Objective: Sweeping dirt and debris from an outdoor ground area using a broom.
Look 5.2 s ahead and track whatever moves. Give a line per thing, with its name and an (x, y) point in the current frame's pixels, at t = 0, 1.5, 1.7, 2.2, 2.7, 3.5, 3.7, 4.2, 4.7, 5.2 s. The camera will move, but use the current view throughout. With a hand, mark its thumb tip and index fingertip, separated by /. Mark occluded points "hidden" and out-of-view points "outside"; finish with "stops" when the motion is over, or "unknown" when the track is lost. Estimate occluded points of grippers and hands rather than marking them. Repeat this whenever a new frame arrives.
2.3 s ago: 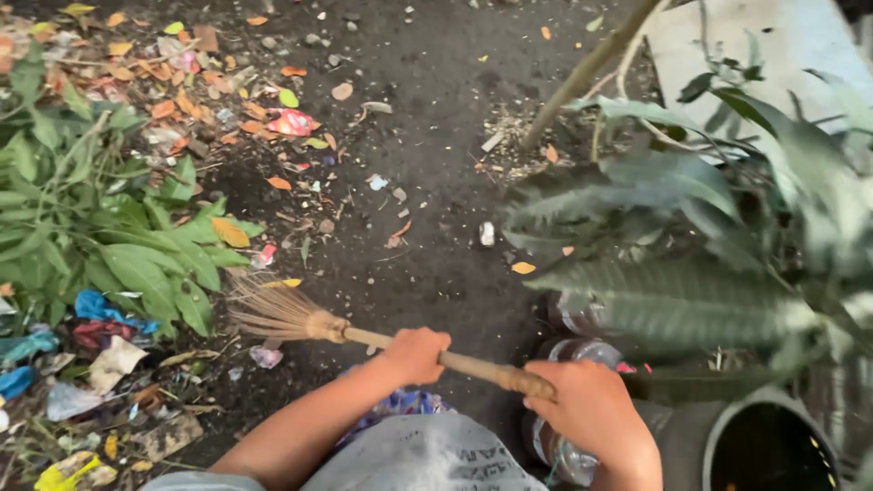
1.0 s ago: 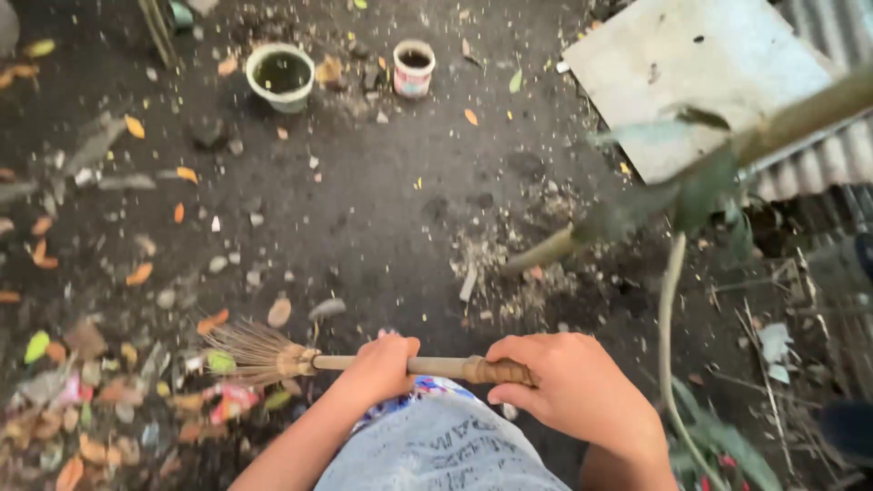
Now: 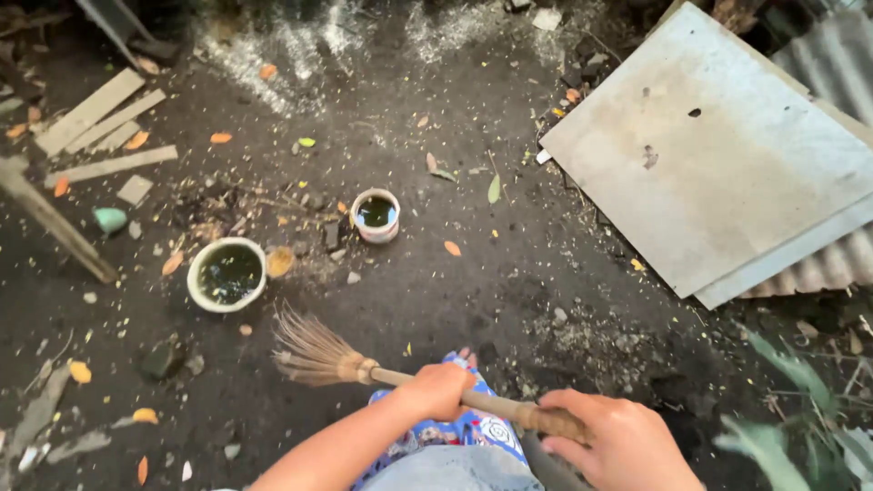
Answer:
stick broom with wooden handle: (396, 379) outside outside outside outside outside outside outside outside outside
left hand: (468, 408)/(462, 395) (690, 36)/(696, 34) outside outside outside outside outside outside outside outside
right hand: (550, 449)/(549, 405) outside outside outside outside outside outside outside outside outside

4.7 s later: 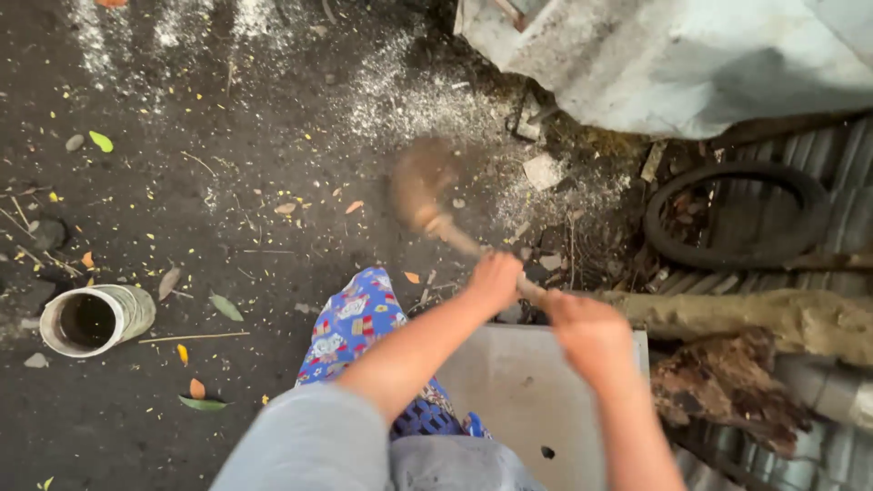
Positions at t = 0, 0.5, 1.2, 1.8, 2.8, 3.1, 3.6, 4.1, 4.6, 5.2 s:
stick broom with wooden handle: (464, 243) (421, 208) (489, 436) outside (461, 454) (441, 454) (374, 481) (280, 461) outside outside
left hand: (529, 287)/(522, 279) (509, 252)/(493, 249) outside outside (513, 469)/(516, 460) (495, 465)/(489, 458) (464, 463)/(463, 453) (384, 436)/(374, 427) (341, 486)/(339, 476) outside/(307, 490)
right hand: (570, 312)/(563, 294) (535, 276)/(543, 292) outside outside outside outside outside outside outside outside

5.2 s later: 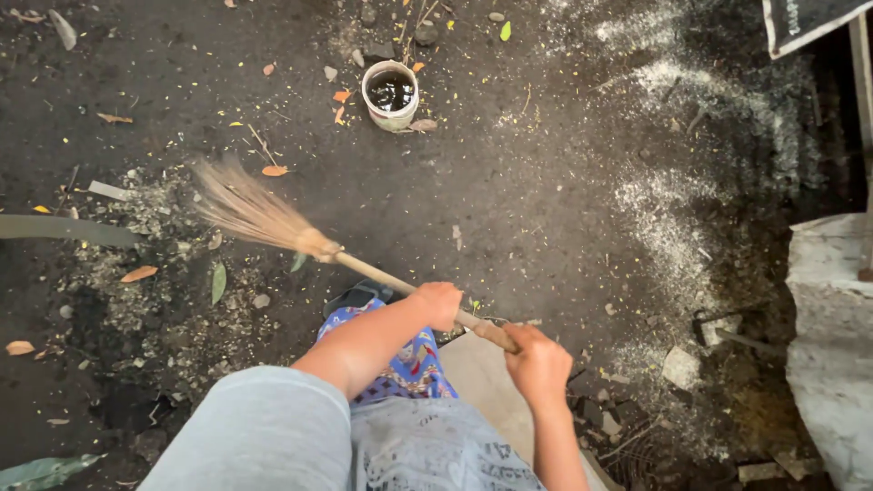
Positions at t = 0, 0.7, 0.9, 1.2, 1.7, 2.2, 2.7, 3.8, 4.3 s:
stick broom with wooden handle: (366, 270) (493, 186) (453, 96) (564, 50) outside outside outside outside outside
left hand: (450, 326)/(448, 314) (541, 268)/(544, 260) (517, 184)/(518, 180) (639, 129)/(657, 110) outside outside outside outside outside
right hand: (514, 343)/(506, 326) (587, 283)/(578, 276) (565, 168)/(563, 147) (733, 141)/(727, 105) outside outside outside outside outside

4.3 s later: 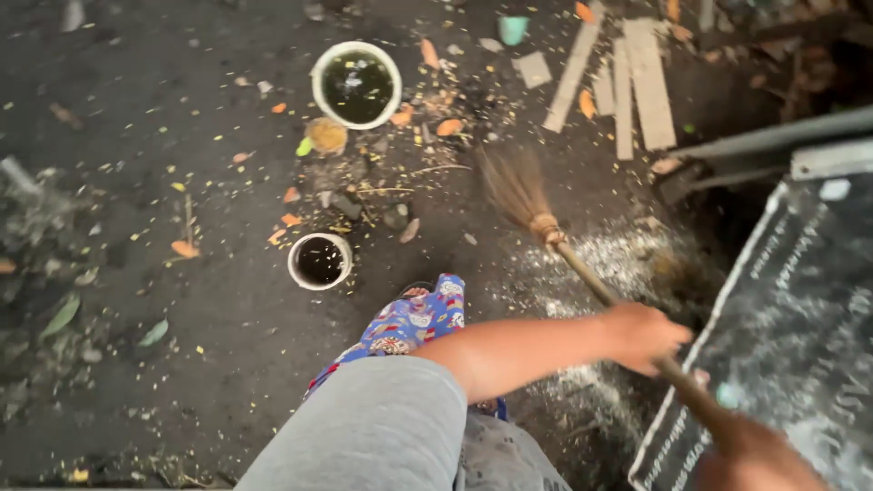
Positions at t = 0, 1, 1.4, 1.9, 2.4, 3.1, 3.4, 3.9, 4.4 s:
stick broom with wooden handle: (580, 267) (364, 275) (426, 300) (454, 289) (548, 312) (583, 201) (618, 167) (585, 83) (622, 81)
left hand: (657, 371)/(671, 349) (438, 310)/(447, 301) (531, 357)/(536, 342) (556, 335)/(543, 334) (657, 410)/(642, 397) (665, 294)/(679, 289) (675, 251)/(688, 238) (650, 159)/(653, 144) (669, 145)/(661, 138)
right hand: (744, 433)/(719, 408) (496, 342)/(481, 330) (595, 453)/(602, 397) (581, 418)/(568, 409) (775, 485)/(773, 461) (750, 396)/(764, 387) (720, 297)/(744, 288) (744, 175)/(757, 161) (741, 156)/(768, 143)

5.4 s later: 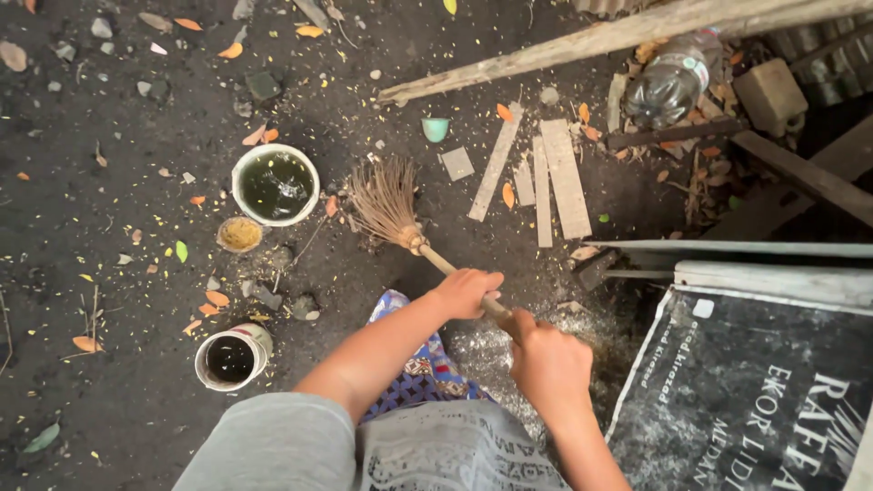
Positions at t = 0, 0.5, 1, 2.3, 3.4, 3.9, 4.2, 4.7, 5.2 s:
stick broom with wooden handle: (438, 261) (436, 260) (428, 260) (417, 265) (402, 235) (328, 342) outside outside outside
left hand: (496, 298)/(488, 291) (491, 298)/(483, 291) (475, 294)/(467, 288) (468, 294)/(460, 286) (444, 257)/(429, 253) (429, 353)/(410, 350) outside outside outside
right hand: (515, 345)/(519, 317) (506, 349)/(506, 317) (494, 343)/(482, 308) (479, 338)/(467, 307) (414, 326)/(436, 313) outside outside outside outside

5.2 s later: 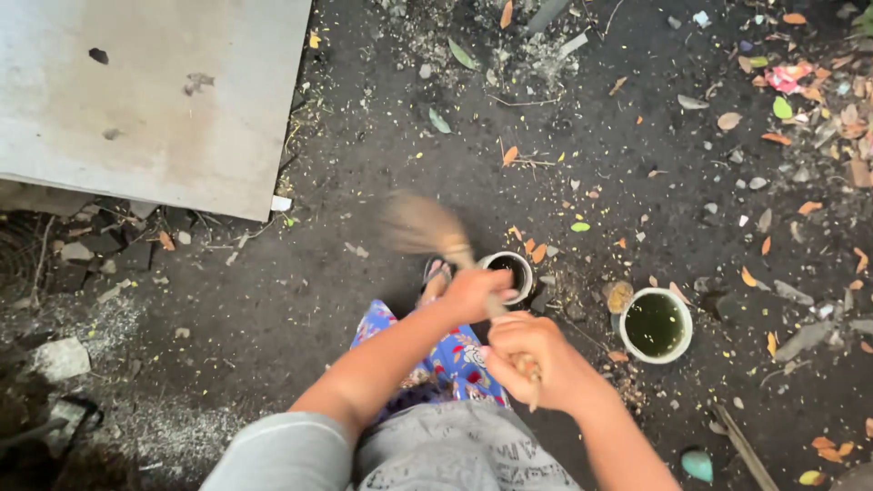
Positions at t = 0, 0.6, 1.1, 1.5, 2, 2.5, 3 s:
stick broom with wooden handle: (467, 266) (435, 106) outside outside outside outside outside
left hand: (514, 295)/(501, 290) (462, 187)/(460, 174) (671, 72)/(656, 69) outside outside outside outside
right hand: (486, 354)/(527, 364) (527, 123)/(552, 132) outside outside outside outside outside

